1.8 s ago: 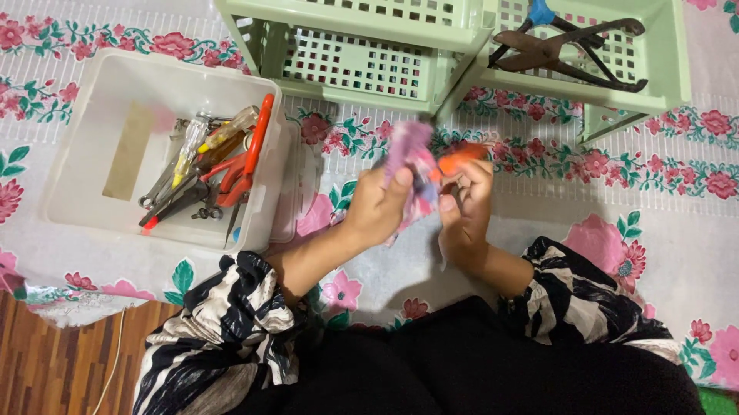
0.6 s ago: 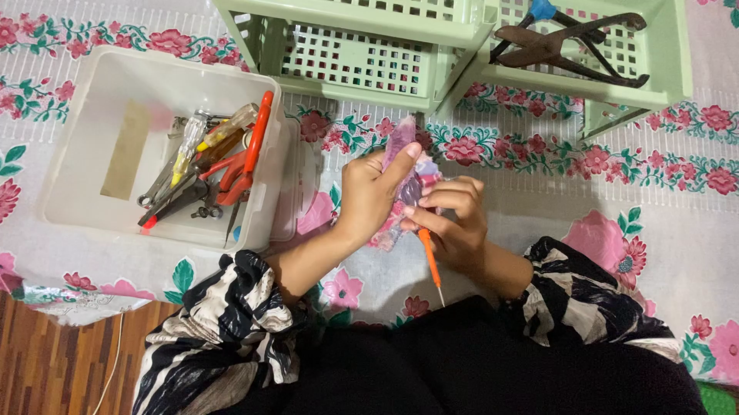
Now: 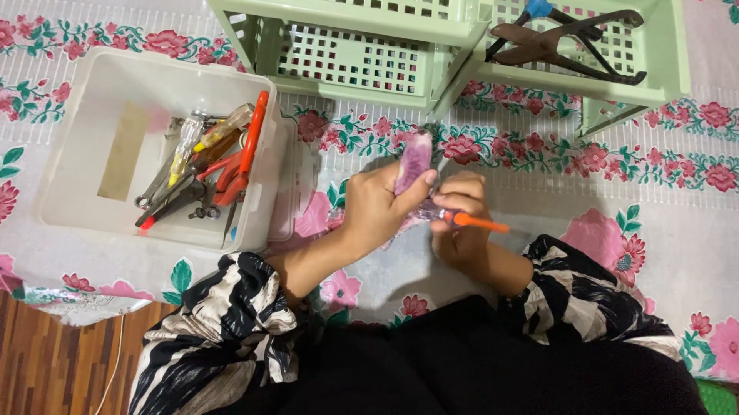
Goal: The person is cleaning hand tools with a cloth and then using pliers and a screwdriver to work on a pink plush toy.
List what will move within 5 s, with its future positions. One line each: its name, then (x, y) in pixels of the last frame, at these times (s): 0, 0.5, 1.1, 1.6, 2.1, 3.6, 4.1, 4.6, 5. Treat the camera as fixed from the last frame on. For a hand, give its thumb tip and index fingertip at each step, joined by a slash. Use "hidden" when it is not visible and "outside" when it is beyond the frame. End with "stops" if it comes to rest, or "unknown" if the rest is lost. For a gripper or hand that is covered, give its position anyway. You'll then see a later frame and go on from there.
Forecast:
pink and purple patterned cloth: (413, 173) (408, 160) (376, 166) (381, 167) (386, 169) (406, 167) (414, 198) (397, 156) (379, 145)
orange tester screwdriver with clear handle: (456, 218) (417, 174) (369, 121) (373, 39) (376, 54) hidden (387, 41) stops
long brown-handled screwdriver: (214, 151) (214, 151) (214, 151) (214, 151) (214, 151) hidden hidden (140, 113) (451, 107)
left hand: (430, 173)/(416, 182) (416, 170)/(411, 158) (322, 115)/(333, 98) (331, 120)/(341, 114) (335, 121)/(345, 119) (364, 117)/(368, 112) (407, 131)/(393, 117) (349, 96)/(355, 90) (334, 93)/(364, 82)
right hand: (430, 225)/(438, 201) (412, 200)/(411, 183) (386, 133)/(397, 110) (382, 43)/(389, 43) (396, 64)/(390, 48) (189, 126)/(175, 117) (216, 159)/(205, 150) (160, 97)/(169, 99) (435, 122)/(436, 112)

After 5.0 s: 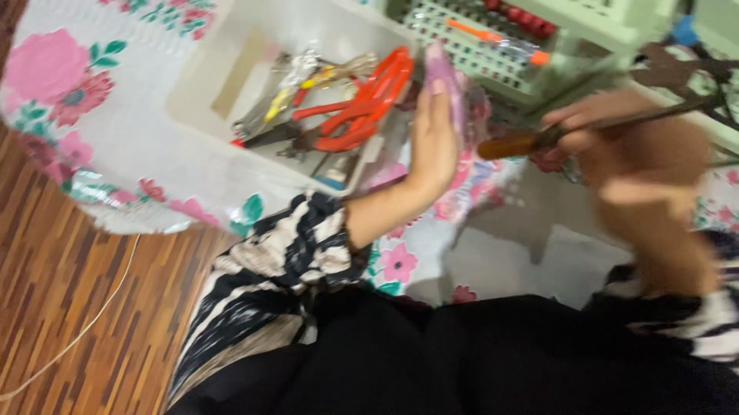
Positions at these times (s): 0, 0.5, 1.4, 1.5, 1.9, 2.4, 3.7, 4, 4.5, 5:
pink and purple patterned cloth: (464, 144) (534, 154) (526, 190) (528, 188) (524, 194) (494, 193) (489, 179) (507, 166) (496, 153) (524, 159)
long brown-handled screwdriver: (595, 124) (606, 131) (587, 161) (582, 167) (570, 171) (537, 208) (531, 201) (497, 207) (485, 177) (488, 220)
left hand: (439, 82)/(467, 79) (526, 176)/(530, 140) (522, 186)/(517, 173) (524, 185)/(518, 170) (527, 185)/(517, 181) (516, 140)/(532, 155) (506, 151)/(479, 167) (485, 146)/(508, 121) (478, 111)/(510, 98) (525, 171)/(530, 143)
right hand: (573, 135)/(575, 126) (589, 141)/(583, 139) (584, 166)/(584, 164) (574, 168)/(576, 164) (554, 177)/(560, 172) (541, 201)/(551, 199) (562, 207)/(544, 196) (510, 195)/(496, 184) (490, 200)/(477, 202) (492, 198)/(479, 194)

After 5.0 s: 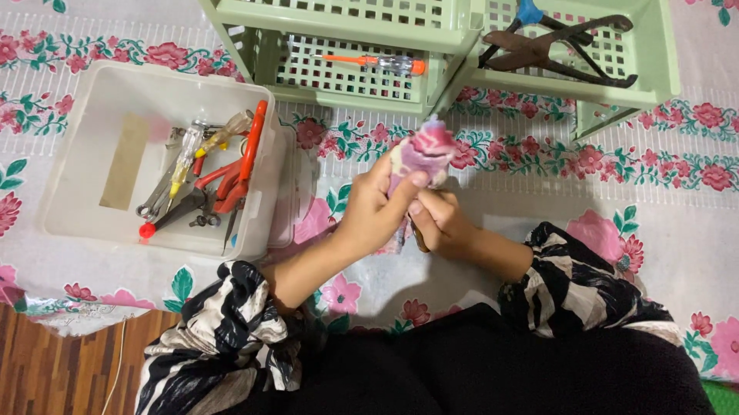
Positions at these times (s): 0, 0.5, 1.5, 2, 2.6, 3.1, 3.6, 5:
pink and purple patterned cloth: (418, 164) (375, 155) (393, 161) (373, 153) (371, 149) (396, 154) (380, 155) (392, 171)
long brown-handled screwdriver: (417, 225) (393, 190) (399, 181) (401, 177) (393, 166) (393, 142) (406, 169) (396, 144)
left hand: (419, 176)/(422, 147) (358, 144)/(388, 140) (419, 175)/(432, 156) (386, 147)/(405, 130) (378, 133)/(403, 128) (419, 169)/(421, 155) (410, 157)/(418, 141) (413, 179)/(431, 176)
right hand: (412, 204)/(402, 202) (398, 206)/(396, 192) (411, 196)/(401, 182) (407, 190)/(397, 175) (406, 188)/(395, 176) (418, 180)/(408, 181) (416, 183)/(397, 174) (430, 171)/(418, 191)

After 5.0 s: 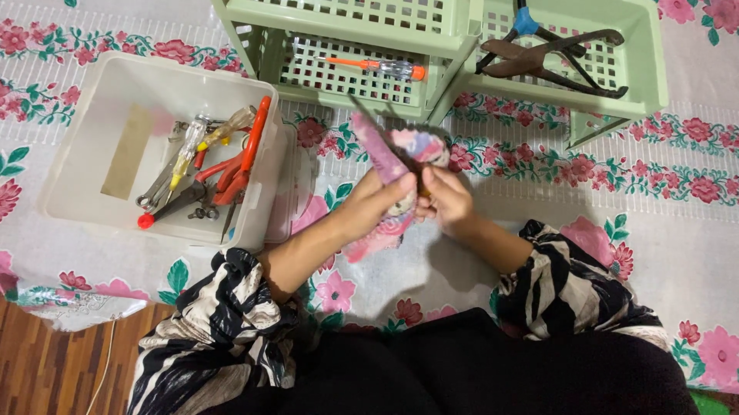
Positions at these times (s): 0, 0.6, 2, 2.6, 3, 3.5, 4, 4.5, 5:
pink and purple patterned cloth: (390, 173) (396, 167) (396, 167) (394, 170) (398, 174) (385, 174) (392, 175) (390, 179) (389, 198)
long brown-handled screwdriver: (395, 146) (399, 136) (395, 121) (387, 129) (410, 148) (377, 135) (398, 129) (416, 189) (439, 202)
left hand: (411, 180)/(428, 178) (411, 167)/(419, 169) (414, 169)/(407, 162) (410, 169)/(411, 173) (417, 184)/(416, 182) (387, 158)/(405, 165) (416, 180)/(412, 179) (407, 174)/(411, 168) (399, 156)/(400, 184)
right hand: (427, 174)/(416, 193) (430, 173)/(409, 182) (425, 181)/(409, 182) (427, 180)/(410, 196) (423, 188)/(405, 179) (412, 188)/(404, 193) (416, 188)/(403, 181) (434, 203)/(438, 172) (416, 199)/(414, 182)

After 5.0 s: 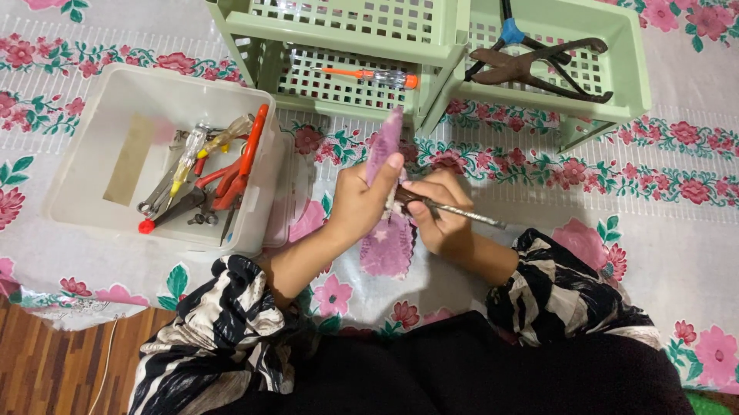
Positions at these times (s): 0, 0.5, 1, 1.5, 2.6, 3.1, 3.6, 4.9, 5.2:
pink and purple patterned cloth: (388, 202) (387, 208) (394, 215) (386, 209) (384, 194) (385, 195) (355, 191) (393, 187) (390, 195)
long brown-handled screwdriver: (436, 205) (445, 201) (437, 197) (455, 192) (398, 180) (389, 156) (377, 189) (394, 144) (407, 172)
left hand: (397, 161)/(399, 188) (404, 170)/(398, 190) (402, 176)/(399, 204) (376, 154)/(389, 187) (378, 165)/(401, 154) (399, 171)/(415, 159) (331, 134)/(361, 135) (422, 199)/(429, 182) (412, 186)/(421, 167)
right hand: (414, 203)/(411, 186) (418, 203)/(415, 186) (416, 204)/(418, 183) (430, 197)/(430, 179) (400, 200)/(399, 187) (404, 198)/(400, 182) (392, 220)/(392, 210) (420, 210)/(408, 193) (421, 202)/(411, 179)

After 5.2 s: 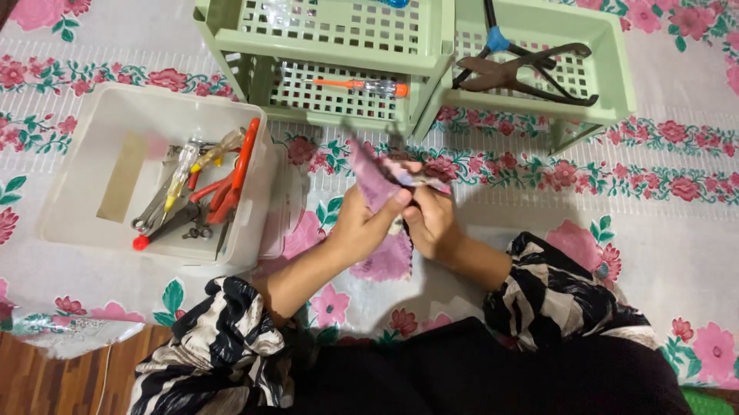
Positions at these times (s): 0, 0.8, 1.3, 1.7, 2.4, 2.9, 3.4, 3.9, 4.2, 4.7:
pink and purple patterned cloth: (385, 202) (391, 204) (410, 206) (391, 187) stops
long brown-handled screwdriver: (401, 179) (412, 193) (352, 130) hidden hidden hidden hidden hidden hidden hidden
left hand: (406, 192)/(414, 173) (394, 175)/(408, 199) (429, 214)/(417, 206) (408, 194)/(400, 205) (407, 192)/(403, 202) stops
right hand: (415, 208)/(405, 185) (420, 208)/(428, 192) (363, 140)/(357, 120) (360, 84)/(367, 79) (372, 85)/(363, 74) (377, 85)/(368, 80) (379, 87)/(372, 85) (364, 74)/(367, 76) (355, 71)/(365, 80) (357, 79)/(368, 96)

